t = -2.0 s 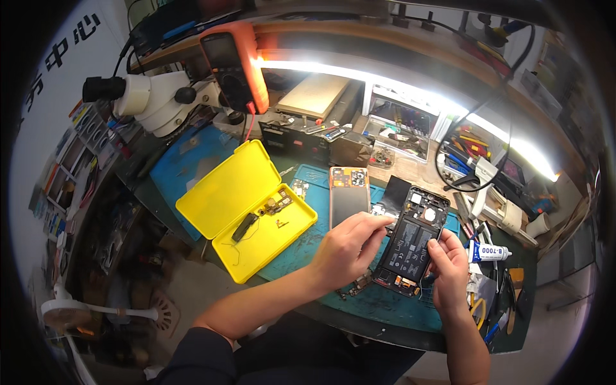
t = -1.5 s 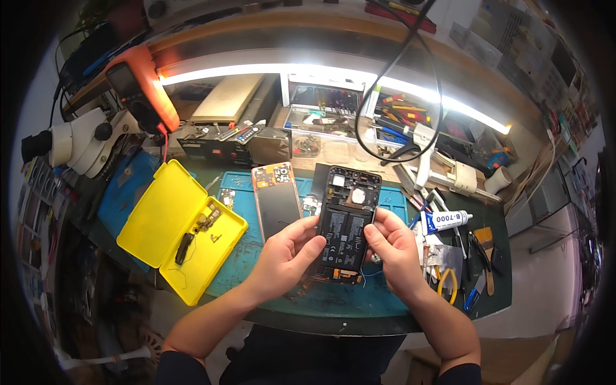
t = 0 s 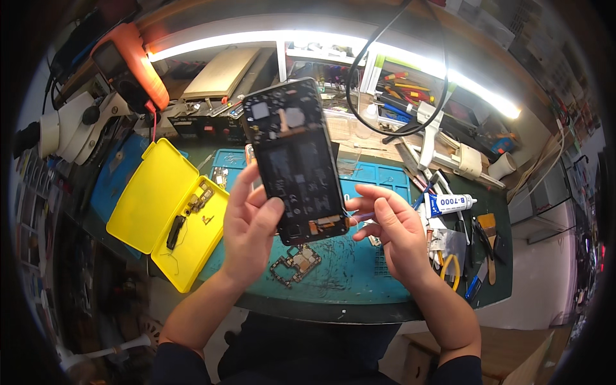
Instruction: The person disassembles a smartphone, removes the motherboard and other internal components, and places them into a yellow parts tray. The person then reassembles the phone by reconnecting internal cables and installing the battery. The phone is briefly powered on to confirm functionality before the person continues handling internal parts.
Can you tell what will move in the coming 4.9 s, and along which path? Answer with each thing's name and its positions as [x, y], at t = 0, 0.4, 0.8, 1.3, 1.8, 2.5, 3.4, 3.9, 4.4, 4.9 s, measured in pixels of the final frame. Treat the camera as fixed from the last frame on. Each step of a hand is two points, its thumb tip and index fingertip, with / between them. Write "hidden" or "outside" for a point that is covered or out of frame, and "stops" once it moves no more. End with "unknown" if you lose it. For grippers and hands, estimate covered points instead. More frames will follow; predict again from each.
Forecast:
opened black phone chassis with battery: [295, 162] [255, 163] [242, 163] [243, 161] [263, 167] [281, 178] stops
phone motherboard: [295, 265] [295, 265] [298, 268] [311, 262] [314, 260] [310, 264] stops
left hand: [276, 203]/[269, 162] [234, 184]/[236, 157] [233, 182]/[230, 159] [245, 183]/[238, 158] [262, 185]/[255, 162] [265, 185]/[275, 169] [267, 193]/[276, 169] stops
right hand: [376, 205]/[359, 186] [317, 277]/[301, 242] [319, 277]/[304, 249] [329, 264]/[321, 255] [330, 264]/[323, 254] [328, 269]/[318, 259] stops

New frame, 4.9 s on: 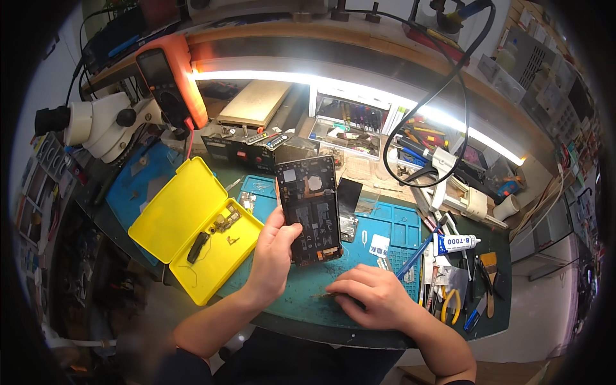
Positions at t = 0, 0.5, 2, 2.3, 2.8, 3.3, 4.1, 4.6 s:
opened black phone chassis with battery: [309, 210] [309, 211] [324, 221] [338, 228] [339, 233] [319, 215] [339, 230] [338, 232]
phone motherboard: [329, 295] [329, 295] hidden [298, 211] stops
left hand: [295, 225]/[306, 202] [293, 221]/[303, 202] [300, 220]/[314, 203] [322, 239]/[322, 208] [328, 248]/[327, 218] [307, 230]/[304, 203] [327, 247]/[326, 215] [322, 241]/[328, 219]
right hand: [343, 297]/[336, 290] [344, 294]/[337, 286] [365, 226]/[352, 217] [357, 249]/[355, 229] [356, 250]/[353, 234] [354, 252]/[346, 239] [355, 252]/[353, 232] [356, 253]/[353, 236]

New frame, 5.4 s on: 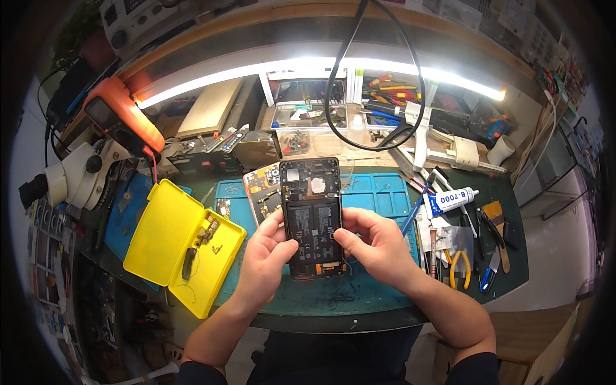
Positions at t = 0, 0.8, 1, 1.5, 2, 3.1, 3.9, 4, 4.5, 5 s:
opened black phone chassis with battery: [313, 218] [313, 217] [314, 217] [312, 217] [311, 216] [311, 216] [340, 224] [341, 224] [328, 244] [334, 248]
left hand: [296, 242]/[298, 206] [297, 236]/[300, 207] [297, 236]/[300, 208] [295, 236]/[299, 210] [296, 237]/[300, 210] [295, 236]/[300, 211] [308, 242]/[261, 187] [312, 247]/[263, 187] [308, 232]/[279, 199] [263, 209]/[280, 207]
right hand: [337, 234]/[330, 217] [341, 232]/[334, 215] [340, 232]/[334, 215] [338, 234]/[333, 216] [340, 234]/[332, 217] [338, 233]/[332, 217] [390, 205]/[318, 220] [387, 205]/[317, 220] [358, 221]/[305, 242] [358, 220]/[302, 245]

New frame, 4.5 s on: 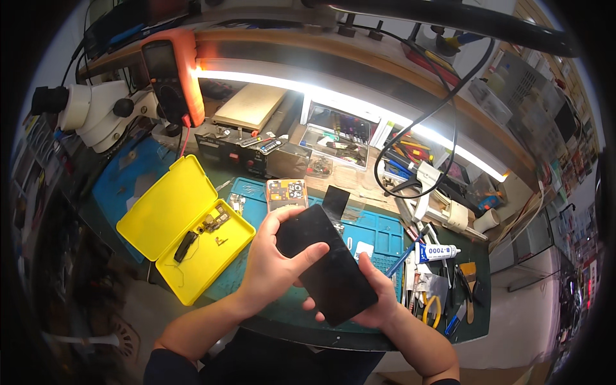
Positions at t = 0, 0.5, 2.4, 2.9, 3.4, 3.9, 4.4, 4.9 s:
opened black phone chassis with battery: [325, 265] [330, 269] [321, 282] stops
intact smartphone with purple lock screen: hidden hidden hidden hidden hidden [511, 344] [489, 332] [488, 332]
left hand: [323, 249]/[300, 213] [289, 218]/[300, 220] unknown
right hand: [366, 250]/[313, 257] [367, 249]/[310, 259] [331, 329]/[378, 305] unknown

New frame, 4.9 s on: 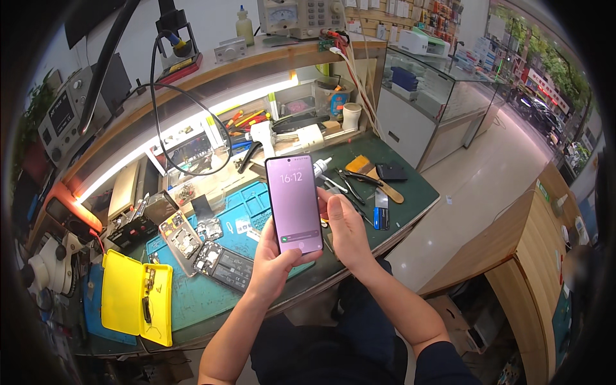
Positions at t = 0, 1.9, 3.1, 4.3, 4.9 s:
opened black phone chassis with battery: [225, 266] [225, 266] [226, 265] [214, 244] [206, 210]
left hand: [301, 251]/[291, 209] [142, 327]/[137, 320] [140, 356]/[132, 349] [146, 313]/[136, 303] [190, 230]/[218, 213]

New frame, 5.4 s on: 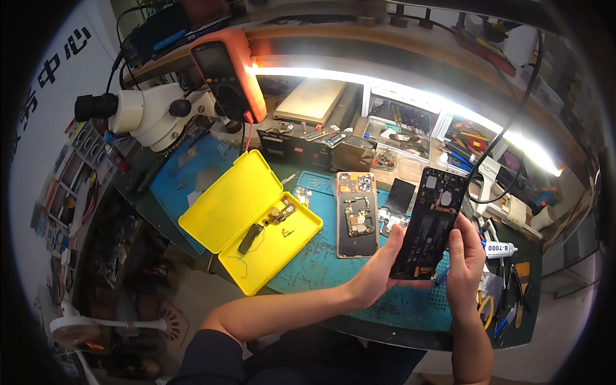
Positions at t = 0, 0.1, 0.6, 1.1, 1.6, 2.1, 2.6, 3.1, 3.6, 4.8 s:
opened black phone chassis with battery: [429, 225] [426, 225] [416, 228] [412, 228] [413, 228] [416, 227] [421, 239] [420, 241] hidden [408, 217]
left hand: [394, 222]/[432, 233] [390, 223]/[427, 233] [385, 226]/[417, 233] [375, 225]/[409, 236] [372, 225]/[407, 234] [374, 227]/[406, 230] [380, 236]/[408, 241] [378, 237]/[408, 244] unknown
right hand: [453, 232]/[453, 210] [453, 233]/[452, 212] [441, 241]/[443, 217] [426, 247]/[433, 219] [425, 248]/[431, 220] [425, 247]/[432, 221] [427, 250]/[432, 233] [423, 251]/[430, 238] [426, 251]/[431, 236] [419, 248]/[422, 229]

